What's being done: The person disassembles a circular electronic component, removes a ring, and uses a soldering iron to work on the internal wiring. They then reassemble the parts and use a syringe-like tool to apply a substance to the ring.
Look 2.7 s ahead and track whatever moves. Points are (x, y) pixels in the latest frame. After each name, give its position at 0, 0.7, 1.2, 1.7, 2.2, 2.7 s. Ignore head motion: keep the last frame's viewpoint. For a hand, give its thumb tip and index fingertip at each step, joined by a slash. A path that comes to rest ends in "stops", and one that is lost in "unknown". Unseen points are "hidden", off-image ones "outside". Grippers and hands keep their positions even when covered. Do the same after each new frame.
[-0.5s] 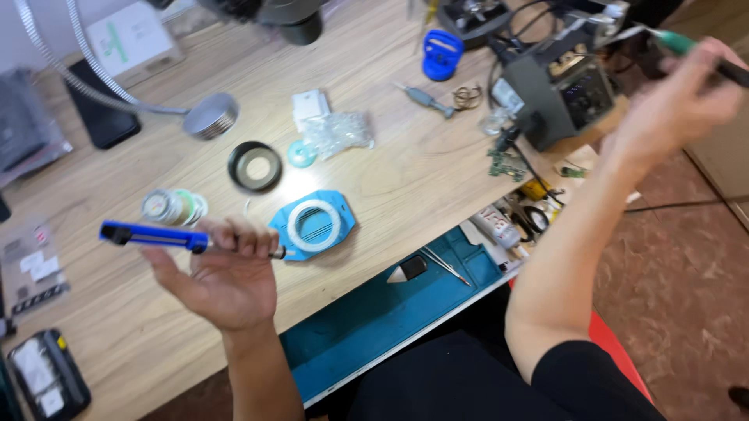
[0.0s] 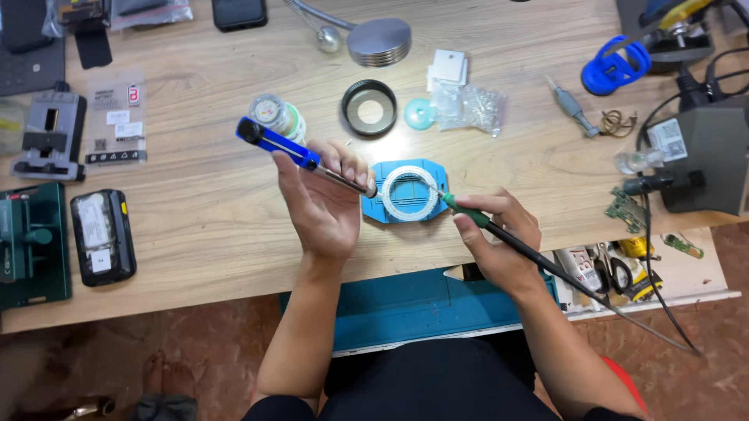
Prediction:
blue desoldering pump: (307, 158) (291, 160) (295, 146) (305, 140) (311, 140) (314, 141)
green and black soldering iron: (488, 225) (467, 210) (461, 217) (438, 221) stops
left hand: (271, 160)/(336, 165) (266, 143)/(308, 182) (293, 145)/(319, 135) (313, 143)/(336, 139) (323, 143)/(344, 140) (328, 142)/(347, 142)
right hand: (457, 213)/(461, 200) (444, 202)/(437, 181) (432, 212)/(437, 195) (415, 218)/(413, 202) stops

